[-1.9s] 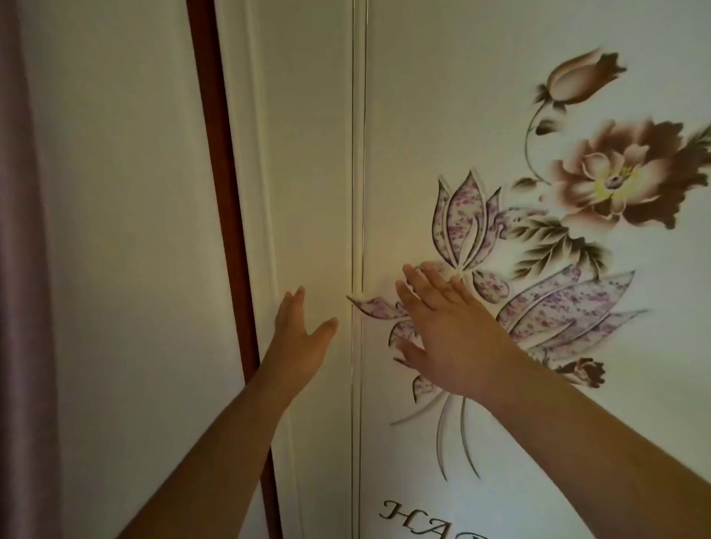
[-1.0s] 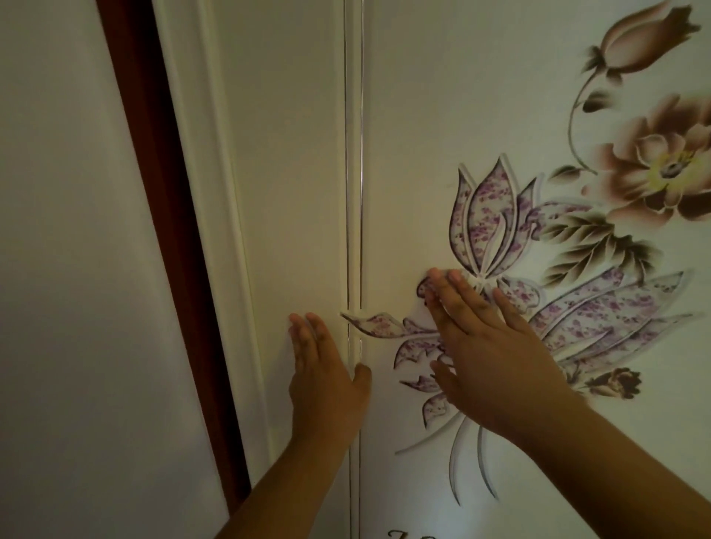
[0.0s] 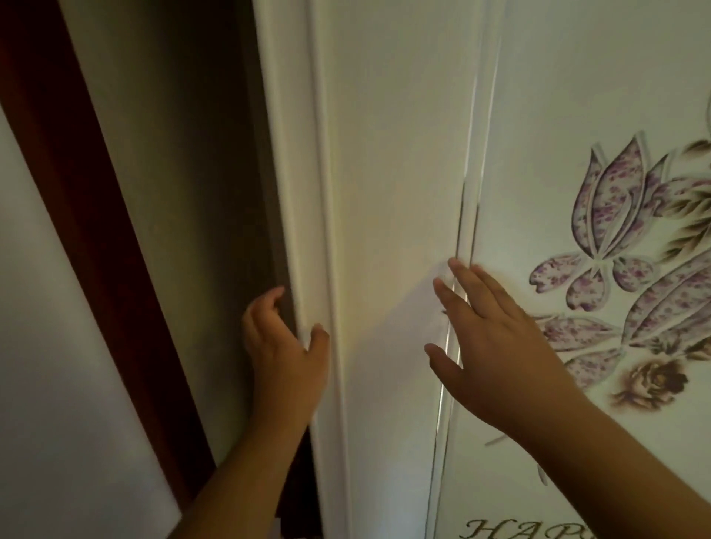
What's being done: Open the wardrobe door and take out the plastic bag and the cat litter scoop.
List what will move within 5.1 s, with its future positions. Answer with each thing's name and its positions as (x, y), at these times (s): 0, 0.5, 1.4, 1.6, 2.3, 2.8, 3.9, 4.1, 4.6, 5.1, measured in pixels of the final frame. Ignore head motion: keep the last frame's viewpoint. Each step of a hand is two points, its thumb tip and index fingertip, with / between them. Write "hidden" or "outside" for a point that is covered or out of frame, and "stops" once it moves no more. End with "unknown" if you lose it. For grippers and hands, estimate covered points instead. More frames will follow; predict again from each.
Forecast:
white floral sliding wardrobe door: (511, 250) (455, 276) (449, 318) (450, 320) (439, 317) (443, 314) (266, 498) stops
red plastic bag: hidden (187, 335) (187, 335) (187, 335) (187, 335) (187, 335) (187, 335) (187, 335) (187, 335) (207, 348)
left hand: (319, 328)/(280, 289) (303, 331)/(300, 313) (303, 340)/(302, 320) (300, 341)/(301, 319) (276, 331)/(279, 309) (289, 332)/(290, 309) (188, 351)/(198, 336) (182, 356)/(191, 342) (186, 368)/(193, 357) (213, 382)/(218, 371)
right hand: (424, 339)/(440, 269) (316, 348)/(335, 276) (296, 378)/(332, 311) (288, 381)/(333, 316) (270, 369)/(316, 309) (280, 371)/(327, 313) (215, 347)/(233, 325) (213, 352)/(230, 330) (224, 363)/(233, 351) (220, 382)/(233, 367)

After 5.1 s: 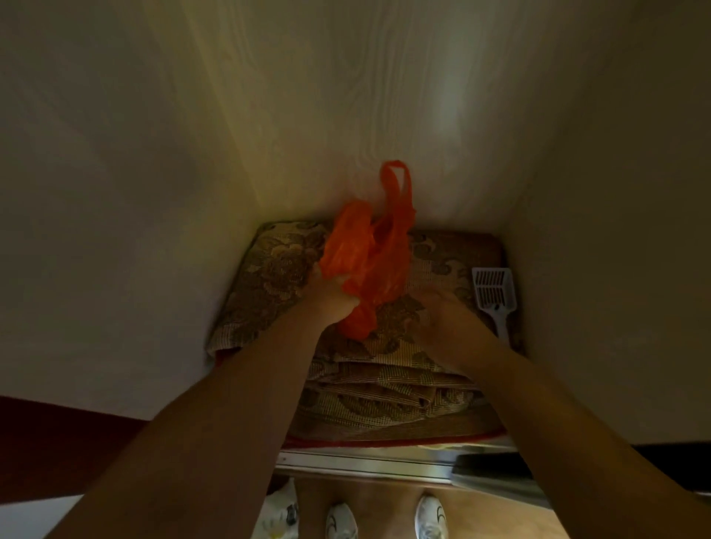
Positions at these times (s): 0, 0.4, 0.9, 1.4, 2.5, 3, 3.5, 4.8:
red plastic bag: (368, 258) (384, 252) (517, 305) (508, 300) (487, 311) (485, 401) (524, 406) (488, 401)
left hand: (362, 298)/(355, 273) (380, 278)/(371, 249) (478, 276)/(492, 259) (394, 252)/(431, 274) (453, 267)/(454, 152) (433, 258)/(423, 222) (447, 292)/(465, 193) (457, 312)/(454, 239)
right hand: (406, 319)/(409, 286) (414, 284)/(400, 275) (459, 208)/(464, 173) (507, 214)/(502, 176) (465, 224)/(453, 246) (456, 244)/(431, 235) (447, 265)/(441, 248) (436, 262)/(421, 276)

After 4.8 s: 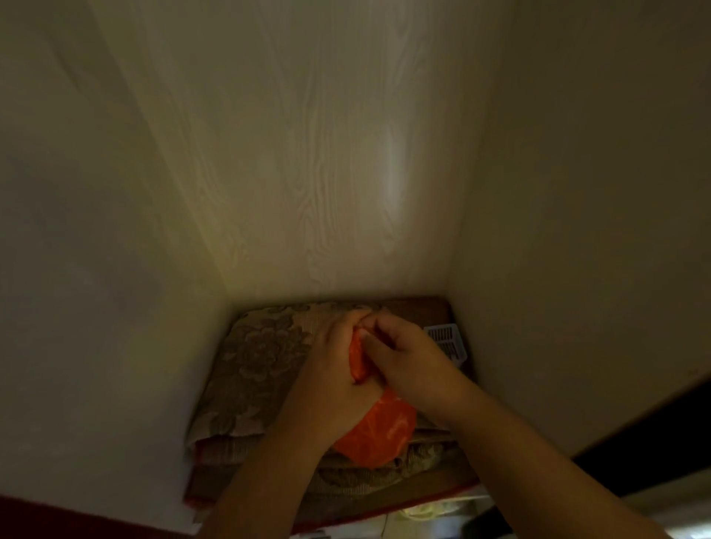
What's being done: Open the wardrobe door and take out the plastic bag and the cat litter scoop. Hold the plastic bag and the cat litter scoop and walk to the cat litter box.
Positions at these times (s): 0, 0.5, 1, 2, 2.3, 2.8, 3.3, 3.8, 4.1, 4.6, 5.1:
red plastic bag: (378, 417) (346, 397) (358, 408) (353, 398) (351, 354) (391, 347) (475, 425) outside hidden hidden hidden
gray cat litter scoop: (447, 346) (447, 346) (447, 346) (430, 346) (429, 287) (500, 247) (681, 405) hidden hidden hidden hidden
left hand: (382, 365)/(371, 311) (332, 359)/(332, 331) (350, 375)/(348, 350) (341, 369)/(342, 345) (341, 326)/(343, 292) (386, 308)/(394, 281) (475, 371)/(494, 349) outside unknown
right hand: (359, 330)/(351, 342) (396, 352)/(384, 351) (431, 396)/(438, 389) (435, 407)/(439, 389) (442, 341)/(438, 335) (487, 300)/(485, 312) (599, 381)/(581, 405) outside unknown

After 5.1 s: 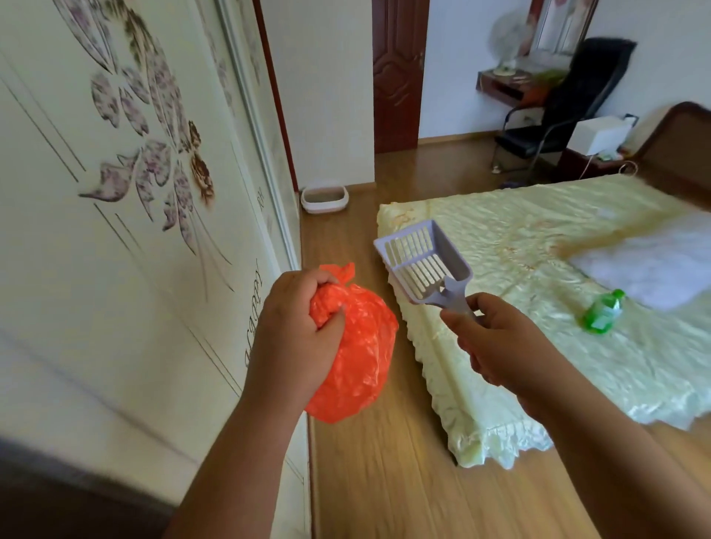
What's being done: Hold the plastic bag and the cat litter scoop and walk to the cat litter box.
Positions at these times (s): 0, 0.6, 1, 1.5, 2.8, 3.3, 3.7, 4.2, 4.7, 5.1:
red plastic bag: (353, 347) (362, 299) (393, 271) (380, 235) (352, 137) (347, 121) (329, 103) (314, 101) (316, 95) (314, 94)
gray cat litter scoop: (428, 269) (419, 239) (431, 221) (416, 202) (371, 116) (362, 100) (346, 85) (337, 86) (336, 78) (333, 83)
left hand: (342, 306)/(337, 284) (353, 261)/(348, 243) (380, 244)/(378, 226) (373, 213)/(367, 202) (344, 121)/(343, 114) (342, 108)/(341, 101) (326, 90)/(324, 84) (310, 90)/(309, 84) stops
right hand: (444, 308)/(447, 319) (435, 266)/(438, 270) (449, 237)/(447, 245) (428, 216)/(432, 226) (379, 123)/(380, 131) (368, 107)/(369, 113) (350, 93)/(352, 99) (342, 94)/(343, 98) (341, 84)/(341, 87) (338, 88)/(339, 93)

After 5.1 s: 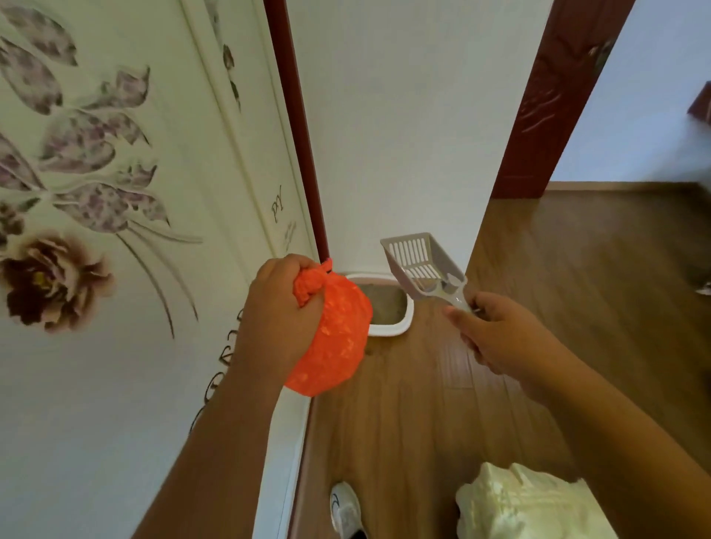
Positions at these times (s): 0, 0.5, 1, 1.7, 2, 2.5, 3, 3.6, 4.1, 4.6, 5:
red plastic bag: (333, 330) (341, 227) (350, 206) (352, 246) (361, 275) (373, 307) (377, 311) (384, 310) (385, 308) (385, 317) (384, 310)
gray cat litter scoop: (427, 271) (408, 214) (407, 187) (398, 227) (397, 259) (399, 289) (386, 292) (389, 281) (391, 281) (392, 276) (396, 276)
left hand: (319, 286)/(319, 271) (335, 196)/(334, 187) (343, 188)/(343, 180) (349, 234)/(347, 229) (357, 266)/(357, 259) (370, 302)/(373, 292) (379, 303)/(372, 291) (386, 301)/(381, 291) (374, 307)/(379, 300) (382, 300)/(378, 297) (368, 299)/(371, 296)
right hand: (447, 308)/(448, 319) (415, 239)/(417, 247) (416, 201)/(416, 207) (401, 238)/(403, 245) (400, 268)/(402, 274) (402, 297)/(403, 302) (390, 300)/(390, 305) (388, 302)/(390, 297) (387, 296)/(392, 293) (391, 298)/(393, 290) (399, 299)/(398, 291)

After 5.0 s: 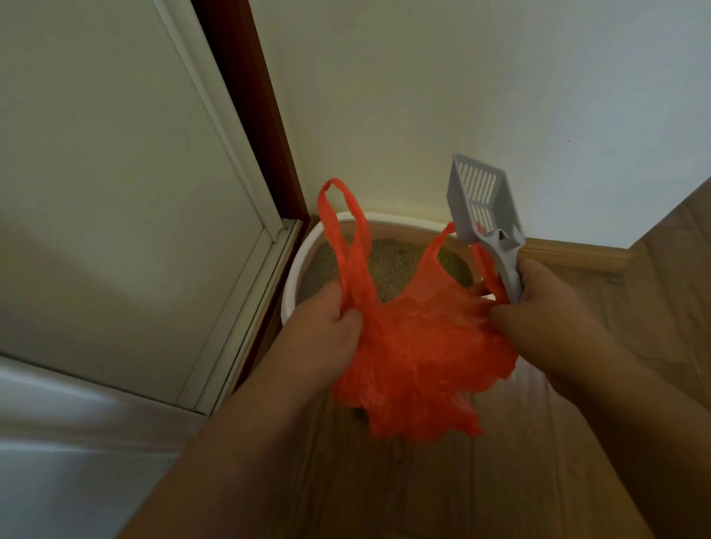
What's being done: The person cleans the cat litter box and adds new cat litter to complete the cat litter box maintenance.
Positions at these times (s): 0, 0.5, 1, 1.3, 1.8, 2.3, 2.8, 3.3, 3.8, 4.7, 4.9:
red plastic bag: (420, 350) (399, 351) (393, 389) (411, 397) (417, 416) (415, 414) (413, 424) (418, 421) (415, 429) (420, 440) (427, 441)
gray cat litter scoop: (487, 213) (469, 209) (408, 261) (385, 243) (398, 295) (408, 295) (414, 329) (436, 332) (428, 332) (417, 347) (415, 336)
left hand: (358, 301)/(375, 288) (337, 236)/(361, 327) (405, 254)/(431, 297) (391, 308)/(404, 310) (361, 379)/(367, 370) (357, 379)/(362, 361) (365, 394)/(365, 351) (339, 359)/(350, 339) (373, 435)/(383, 345) (396, 432)/(390, 361) (350, 482)/(407, 388)
right hand: (487, 310)/(485, 275) (457, 301)/(479, 270) (394, 343)/(406, 309) (414, 306)/(417, 288) (439, 350)/(433, 339) (433, 358)/(431, 342) (439, 383)/(433, 361) (468, 413)/(462, 357) (452, 411)/(448, 351) (444, 401)/(441, 365) (443, 395)/(441, 358)

